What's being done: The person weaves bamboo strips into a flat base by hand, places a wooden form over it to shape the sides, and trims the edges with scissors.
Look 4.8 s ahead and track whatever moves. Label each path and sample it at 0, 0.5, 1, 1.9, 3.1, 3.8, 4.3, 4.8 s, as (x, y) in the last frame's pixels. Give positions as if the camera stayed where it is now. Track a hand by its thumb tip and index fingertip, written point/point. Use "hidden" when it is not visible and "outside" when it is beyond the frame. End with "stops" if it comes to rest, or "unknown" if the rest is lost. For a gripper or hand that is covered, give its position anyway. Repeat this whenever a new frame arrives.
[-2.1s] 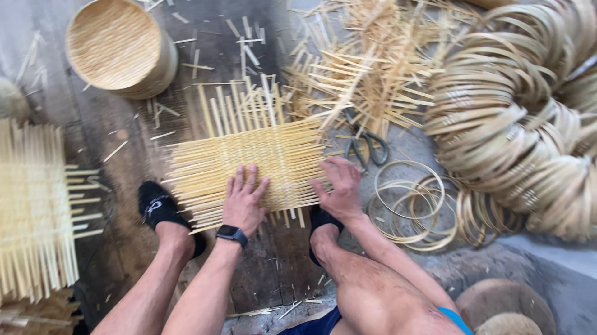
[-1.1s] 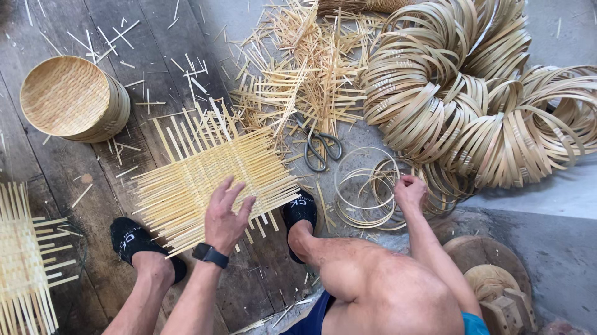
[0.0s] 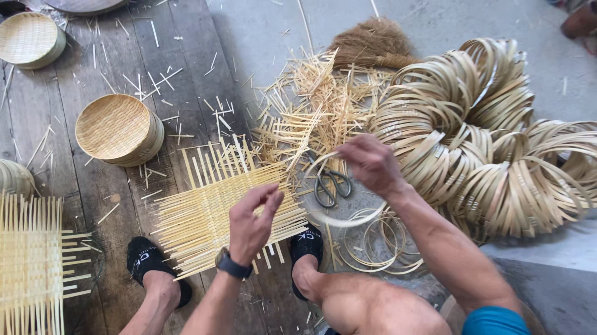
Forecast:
thin bamboo ring: (343, 189) (299, 269) (209, 201) (231, 221) (230, 209) (237, 205) stops
left hand: (279, 196)/(277, 186) (205, 190)/(230, 232) (148, 203)/(173, 196) (188, 201)/(194, 217) (190, 206)/(193, 208) (211, 216)/(206, 214) (211, 214)/(205, 213) (215, 216)/(209, 215)
right hand: (338, 154)/(337, 153) (242, 225)/(245, 220) (269, 148)/(256, 157) (273, 169)/(280, 192) (268, 185)/(269, 182) (268, 189)/(270, 185) (265, 185)/(269, 181) (267, 184)/(271, 181)

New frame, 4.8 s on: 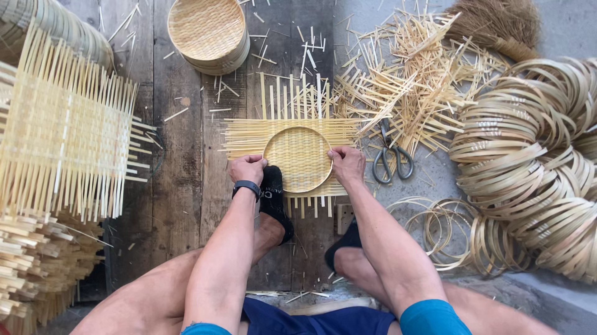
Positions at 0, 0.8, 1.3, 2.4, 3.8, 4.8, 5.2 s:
woven bamboo mat: (297, 154) (298, 134) (310, 136) (290, 120) (306, 159) stops
thin bamboo ring: (298, 160) (302, 144) (308, 142) (302, 128) hidden hidden hidden
large metal scissors: (390, 152) (390, 152) (390, 152) (390, 152) (378, 200) (349, 158) (350, 151)
round wooden form: hidden hidden hidden (303, 134) (305, 154) (311, 152) (311, 154)
left hand: (264, 161)/(259, 157) (299, 117)/(299, 105) (308, 115)/(306, 115) (300, 133)/(294, 121) (312, 171)/(321, 148) (319, 172)/(323, 140) (313, 177)/(328, 149)
right hand: (330, 152)/(334, 150) (279, 179)/(280, 141) (291, 178)/(285, 148) (411, 109)/(417, 114) (369, 209)/(381, 211) (354, 169)/(367, 159) (356, 163)/(368, 152)

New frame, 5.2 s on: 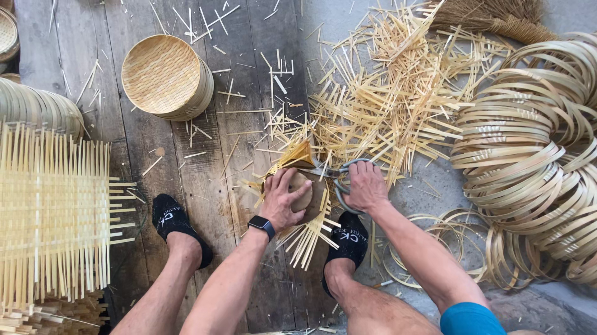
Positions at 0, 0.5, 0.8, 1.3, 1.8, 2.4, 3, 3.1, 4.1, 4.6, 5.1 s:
large metal scissors: (336, 177) (341, 176) (363, 179) (358, 186) (355, 189) (339, 179) (334, 180) (350, 186) (341, 179) (329, 176) (373, 218)
left hand: (302, 214)/(310, 184) (314, 195)/(287, 176) (308, 204)/(295, 178) (315, 191)/(275, 171) (312, 199)/(289, 171) (309, 208)/(301, 176) (308, 208)/(303, 178) (305, 212)/(306, 181) (302, 220)/(309, 187) (291, 228)/(310, 198) (312, 210)/(292, 179)
right hand: (345, 187)/(356, 175) (342, 185)/(358, 169) (369, 178)/(374, 176) (361, 190)/(369, 177) (358, 185)/(368, 176) (346, 187)/(358, 175) (348, 185)/(350, 171) (354, 183)/(356, 173) (363, 183)/(363, 178) (353, 176)/(350, 170) (374, 228)/(387, 229)

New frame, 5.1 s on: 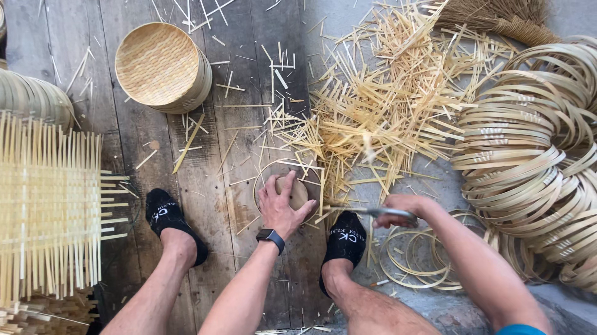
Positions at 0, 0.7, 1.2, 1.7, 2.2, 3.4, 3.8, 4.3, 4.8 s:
woven bamboo mat: (287, 193) (291, 194) (299, 195) (298, 202) (298, 196) (268, 192) (267, 159) (128, 71) (131, 72)
thin bamboo ring: (287, 193) (291, 194) (299, 195) (298, 202) (298, 196) (268, 192) (267, 159) (128, 71) (131, 72)
large metal scissors: (375, 213) (371, 153) (369, 160) stops
round wooden form: (288, 194) (290, 197) (298, 197) (298, 205) (297, 194) (347, 188) (337, 188) (303, 196) (306, 193)
pile of bamboo offcuts: (390, 96) (401, 66) (394, 66) stops
left hand: (313, 204)/(293, 171) (293, 160)/(287, 158) (307, 161)/(300, 160) (270, 195)/(266, 189) (277, 215)/(280, 210) (245, 175)/(234, 173) (278, 196)/(281, 183) (156, 111)/(160, 100) (141, 142)/(117, 133)
right hand: (375, 222)/(387, 224) (361, 179)/(374, 164) (327, 184)/(330, 184) (328, 201)/(329, 200) (324, 207)/(323, 213) (367, 197)/(359, 173) (360, 199)/(353, 187) (329, 205)/(318, 205) (330, 208)/(325, 203)

